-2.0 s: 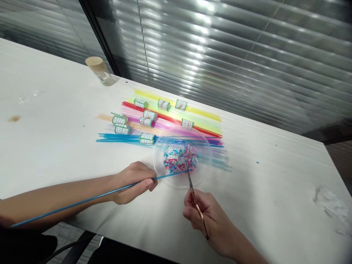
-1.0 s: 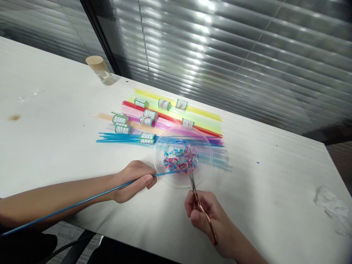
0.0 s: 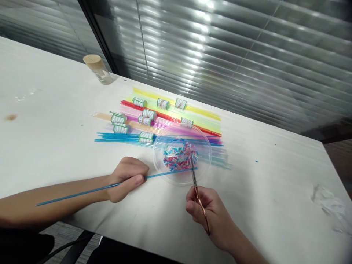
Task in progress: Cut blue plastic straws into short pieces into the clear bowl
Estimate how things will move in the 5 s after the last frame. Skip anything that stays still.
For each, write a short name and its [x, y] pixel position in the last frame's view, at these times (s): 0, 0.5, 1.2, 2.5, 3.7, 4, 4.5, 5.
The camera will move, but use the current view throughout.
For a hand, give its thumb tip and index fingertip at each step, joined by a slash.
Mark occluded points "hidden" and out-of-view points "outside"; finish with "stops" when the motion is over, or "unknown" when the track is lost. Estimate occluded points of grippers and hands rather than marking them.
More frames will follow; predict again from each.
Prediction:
blue plastic straw: [118, 184] [119, 183] [120, 183] [120, 187] [128, 179] [131, 180] stops
left hand: [142, 179]/[130, 187] [148, 174]/[132, 185] [148, 174]/[135, 187] [151, 178]/[137, 189] [150, 178]/[139, 191] [151, 179]/[140, 193] [151, 176]/[142, 192] [153, 180]/[144, 193]
right hand: [183, 202]/[192, 212] [189, 209]/[195, 216] [187, 210]/[194, 216] [180, 213]/[189, 220] [184, 210]/[189, 217] [182, 209]/[190, 216] [183, 211]/[189, 218] [179, 202]/[189, 214]

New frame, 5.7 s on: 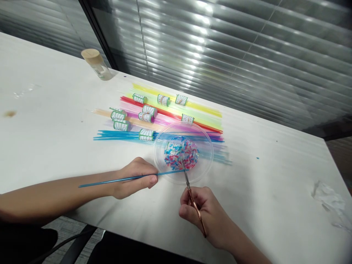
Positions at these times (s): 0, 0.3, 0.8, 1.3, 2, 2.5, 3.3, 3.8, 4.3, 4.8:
blue plastic straw: [134, 177] [140, 173] [142, 167] [145, 172] [145, 173] [143, 173] [151, 171] [149, 170] [153, 173] [152, 174]
rose-gold scissors: [191, 195] [195, 191] [198, 191] [197, 192] [194, 194] [193, 196] [194, 191] [197, 192] [193, 192] [190, 195]
left hand: [155, 179]/[147, 191] [148, 183]/[142, 189] [148, 166]/[139, 185] [153, 172]/[143, 188] [153, 174]/[146, 190] [152, 175]/[148, 189] [147, 179]/[141, 189] [149, 170]/[142, 188] [152, 173]/[145, 190] [153, 176]/[146, 191]
right hand: [171, 210]/[187, 215] [176, 202]/[189, 211] [185, 202]/[191, 211] [181, 202]/[191, 210] [176, 206]/[187, 212] [177, 211]/[187, 215] [176, 202]/[188, 210] [180, 198]/[186, 209] [174, 202]/[186, 210] [171, 210]/[182, 213]

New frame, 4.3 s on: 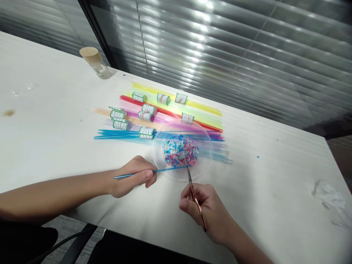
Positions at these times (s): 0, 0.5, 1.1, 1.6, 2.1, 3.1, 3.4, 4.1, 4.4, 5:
rose-gold scissors: [193, 191] [190, 194] [190, 193] [194, 188] [195, 189] [196, 190] [190, 193] [190, 195] [185, 195] [185, 193]
left hand: [152, 172]/[145, 189] [153, 175]/[146, 190] [150, 182]/[145, 189] [149, 170]/[141, 185] [150, 172]/[138, 186] [153, 173]/[144, 186] [155, 175]/[146, 188] [155, 175]/[147, 188] [157, 177]/[148, 189] [156, 179]/[148, 188]
right hand: [173, 200]/[185, 209] [171, 209]/[182, 211] [168, 205]/[184, 209] [175, 194]/[187, 206] [176, 200]/[189, 209] [178, 199]/[186, 209] [169, 211]/[184, 212] [169, 214]/[182, 214] [163, 210]/[179, 212] [164, 208]/[180, 213]

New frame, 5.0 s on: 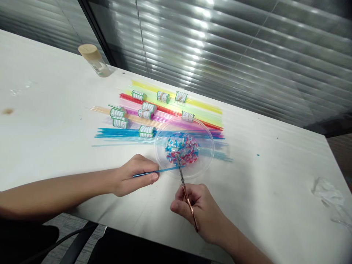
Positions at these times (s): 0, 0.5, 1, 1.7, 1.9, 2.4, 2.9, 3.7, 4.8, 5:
blue plastic straw: [157, 172] [164, 164] [165, 166] [166, 167] [167, 167] [166, 168] [169, 170] [167, 171] [170, 173] [170, 172]
rose-gold scissors: [185, 191] [194, 186] [194, 187] [192, 191] [191, 189] [193, 187] [188, 193] [190, 189] [184, 194] [184, 192]
left hand: [156, 177]/[148, 186] [152, 166]/[143, 182] [152, 166]/[138, 182] [154, 168]/[143, 181] [154, 169]/[143, 181] [154, 170]/[143, 182] [155, 172]/[144, 185] [155, 173]/[147, 186] [157, 178]/[147, 187] [157, 179]/[148, 187]
right hand: [164, 206]/[181, 210] [174, 192]/[187, 204] [174, 195]/[187, 206] [175, 203]/[186, 208] [171, 203]/[185, 208] [176, 195]/[186, 206] [167, 213]/[184, 209] [171, 200]/[183, 208] [162, 217]/[181, 211] [162, 213]/[182, 211]

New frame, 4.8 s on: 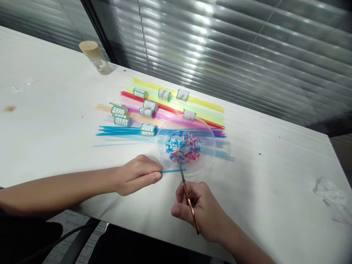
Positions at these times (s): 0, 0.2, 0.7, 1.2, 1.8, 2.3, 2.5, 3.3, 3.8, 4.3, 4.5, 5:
blue plastic straw: [172, 171] [172, 170] [170, 168] [173, 170] [171, 173] [174, 170] [178, 168] [180, 166] [181, 166] [178, 167] [180, 169] hidden
rose-gold scissors: [186, 191] [186, 190] [187, 193] [184, 192] [182, 196] [187, 193] [189, 191] [186, 193] [187, 191] [189, 190] [185, 193] [196, 190]
left hand: [159, 176]/[149, 185] [159, 177]/[150, 185] [158, 171]/[148, 181] [160, 174]/[150, 183] [161, 177]/[153, 187] [167, 183]/[154, 183] [169, 174]/[170, 167] [172, 166]/[173, 167] [171, 166]/[173, 166] [172, 165]/[173, 165] [173, 168]/[174, 167] [167, 159]/[170, 161]
right hand: [164, 215]/[183, 209] [164, 210]/[184, 208] [165, 215]/[182, 209] [163, 207]/[182, 210] [160, 221]/[180, 215] [164, 213]/[184, 212] [166, 208]/[186, 209] [165, 212]/[182, 211] [167, 208]/[182, 208] [168, 205]/[182, 209] [164, 215]/[181, 213] [183, 209]/[186, 208]

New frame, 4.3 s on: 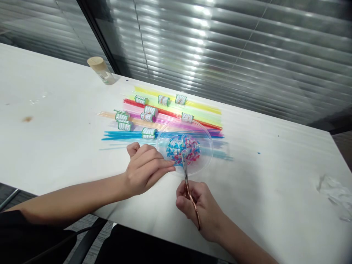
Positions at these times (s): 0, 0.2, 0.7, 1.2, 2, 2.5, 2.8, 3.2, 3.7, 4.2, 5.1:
rose-gold scissors: [188, 188] [184, 191] [194, 187] [250, 164] [243, 156] [218, 159] [241, 159] [287, 157] [288, 157] [289, 158] [244, 150]
clear plastic bowl: [185, 148] [185, 148] [185, 148] [184, 147] [179, 149] [181, 151] [198, 158] [242, 140] [244, 139] [245, 140] [207, 139]
left hand: [171, 165]/[172, 165] [172, 167]/[173, 166] [166, 159]/[169, 161] [178, 149]/[165, 153] [152, 110]/[159, 108] [151, 110]/[159, 111] [154, 106]/[161, 107] [156, 142]/[174, 134] unknown
right hand: [168, 201]/[182, 207] [164, 210]/[181, 210] [180, 203]/[186, 206] [242, 167]/[225, 171] [229, 151]/[224, 160] [203, 156]/[203, 168] [223, 158]/[224, 170] [262, 151]/[264, 162] [265, 151]/[266, 163] [264, 151]/[265, 162] [231, 150]/[227, 147]

